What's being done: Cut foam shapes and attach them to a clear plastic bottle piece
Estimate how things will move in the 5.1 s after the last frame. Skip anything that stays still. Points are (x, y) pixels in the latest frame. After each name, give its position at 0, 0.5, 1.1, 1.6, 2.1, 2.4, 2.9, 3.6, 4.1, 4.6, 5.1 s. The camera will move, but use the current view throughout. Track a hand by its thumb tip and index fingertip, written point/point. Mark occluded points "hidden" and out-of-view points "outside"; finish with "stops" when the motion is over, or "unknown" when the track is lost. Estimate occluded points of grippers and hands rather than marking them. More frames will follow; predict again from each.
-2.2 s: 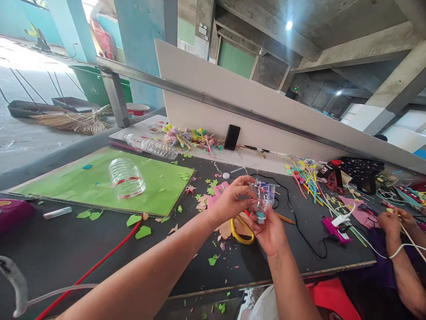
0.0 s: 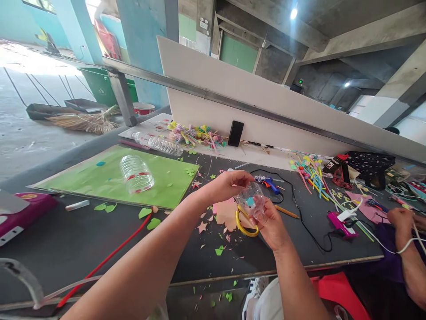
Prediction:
clear plastic bottle top with blue cap: (252, 200) (265, 201) (273, 207) (268, 210) (263, 202) (261, 200) (257, 196) (255, 193) (274, 185) (270, 187) (255, 192)
left hand: (247, 189)/(254, 182) (266, 209)/(280, 181) (288, 219)/(300, 187) (291, 230)/(309, 201) (270, 192)/(279, 183) (259, 185)/(272, 181) (257, 177)/(266, 180) (245, 177)/(254, 175) (229, 188)/(241, 181) (234, 159)/(234, 151) (237, 181)/(252, 171)
right hand: (258, 212)/(257, 198) (269, 213)/(257, 197) (274, 220)/(258, 197) (271, 222)/(254, 200) (269, 209)/(254, 203) (268, 207)/(253, 205) (264, 208)/(251, 202) (261, 211)/(253, 203) (272, 202)/(270, 193) (264, 203)/(265, 192) (255, 208)/(253, 196)

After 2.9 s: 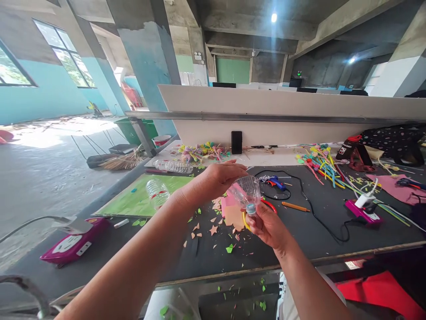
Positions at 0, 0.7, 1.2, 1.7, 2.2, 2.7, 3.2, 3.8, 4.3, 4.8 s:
clear plastic bottle top with blue cap: (248, 193) (248, 191) (266, 181) (264, 184) (251, 191) (242, 199) (244, 200) (245, 193) stops
thin pale wire strand: hidden hidden hidden hidden hidden hidden hidden (229, 169) (220, 159) (229, 163)
left hand: (240, 177)/(251, 177) (234, 179)/(243, 176) (226, 191)/(235, 183) (227, 166)/(226, 158) (229, 184)/(245, 173) (233, 178)/(238, 185) (235, 179)/(241, 185) (236, 180)/(242, 179) stops
right hand: (257, 204)/(248, 200) (254, 206)/(249, 201) (266, 197)/(265, 190) (259, 199)/(261, 190) (252, 205)/(251, 195) (246, 207)/(246, 201) (247, 206)/(248, 200) (248, 207)/(247, 202) stops

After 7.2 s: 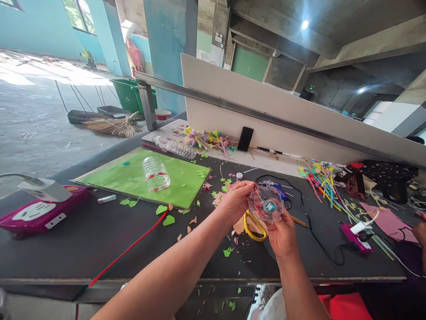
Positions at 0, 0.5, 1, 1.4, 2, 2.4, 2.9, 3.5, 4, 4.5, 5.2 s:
thin pale wire strand: hidden hidden hidden hidden (225, 172) (231, 173) (224, 172) (216, 170) (221, 176) (218, 177) (285, 229)
left hand: (256, 185)/(255, 187) (259, 188)/(260, 190) (257, 186)/(256, 190) (259, 189)/(259, 191) (257, 183)/(260, 191) (263, 196)/(266, 194) (265, 200)/(259, 199) (261, 195)/(255, 193) (256, 196)/(253, 196) (254, 195)/(251, 193) (255, 196)/(258, 197)
right hand: (275, 210)/(273, 201) (275, 209)/(274, 200) (272, 210)/(271, 201) (272, 212)/(269, 204) (282, 210)/(280, 202) (283, 207)/(284, 200) (274, 208)/(274, 200) (273, 207)/(273, 201) (272, 208)/(271, 203) stops

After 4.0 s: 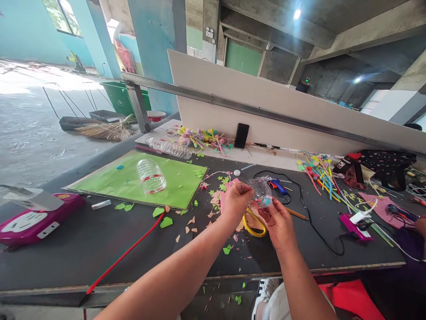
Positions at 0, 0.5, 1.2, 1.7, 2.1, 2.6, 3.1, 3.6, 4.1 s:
clear plastic bottle top with blue cap: (261, 193) (260, 191) (263, 192) (259, 193) (261, 193) (256, 195) (256, 198) (254, 209) (255, 207)
thin pale wire strand: (217, 174) (214, 176) (283, 224) (251, 225) (247, 176) (234, 170) (247, 174) (245, 214) (247, 212)
left hand: (254, 192)/(250, 192) (251, 191)/(248, 190) (252, 192)/(256, 193) (253, 191)/(253, 190) (251, 191)/(253, 189) (251, 190)/(249, 193) (247, 185)/(248, 185) (249, 191)/(247, 192) (252, 191)/(251, 192)
right hand: (269, 203)/(269, 198) (268, 203)/(267, 198) (268, 204)/(267, 199) (267, 205)/(266, 199) (267, 204)/(268, 200) (265, 205)/(266, 200) (265, 207)/(265, 200) (264, 212)/(259, 204) (264, 211)/(260, 203)

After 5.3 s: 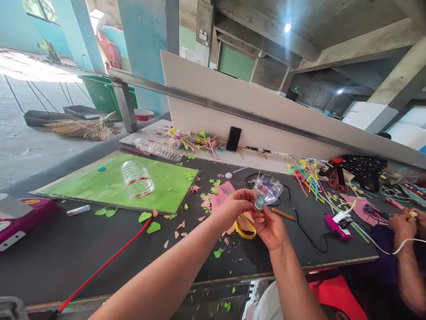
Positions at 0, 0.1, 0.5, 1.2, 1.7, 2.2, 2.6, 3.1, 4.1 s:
clear plastic bottle top with blue cap: (266, 191) (267, 190) (261, 187) (256, 185) (259, 186) (256, 184) (266, 199) (267, 203) (263, 195)
thin pale wire strand: hidden hidden hidden hidden hidden (251, 218) (303, 194) (313, 210) (302, 212)
left hand: (255, 206)/(256, 195) (261, 211)/(260, 198) (262, 205)/(260, 198) (260, 206)/(259, 195) (259, 207)/(258, 196) (260, 207)/(257, 195) (264, 227)/(266, 222) (263, 228)/(264, 222) (264, 219)/(264, 211)
right hand: (263, 207)/(262, 204) (264, 206)/(263, 203) (261, 205)/(261, 201) (256, 208)/(260, 201) (256, 208)/(260, 206) (256, 210)/(261, 206) (287, 207)/(291, 200) (282, 205)/(278, 202) (278, 204)/(273, 203)

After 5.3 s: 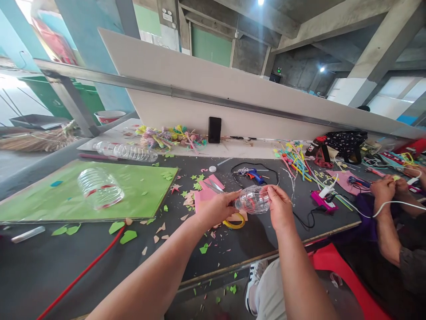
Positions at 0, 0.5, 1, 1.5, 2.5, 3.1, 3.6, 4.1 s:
clear plastic bottle top with blue cap: (254, 200) (251, 197) (250, 193) (246, 187) (248, 193) (244, 187) (243, 185) (243, 189)
thin pale wire strand: (292, 182) (298, 194) (289, 190) (295, 190) (292, 208) (285, 211) (254, 230) (249, 233)
left hand: (235, 212)/(247, 194) (232, 207)/(243, 193) (233, 204)/(242, 189) (246, 208)/(247, 194) (230, 205)/(238, 190) (233, 205)/(236, 190) (230, 205)/(234, 191) (226, 201)/(232, 186)
right hand: (269, 187)/(264, 188) (267, 190)/(265, 189) (270, 188)/(269, 187) (270, 189)/(270, 188) (263, 193)/(261, 192) (260, 192)/(260, 191) (252, 198)/(250, 197) (246, 204)/(244, 203)

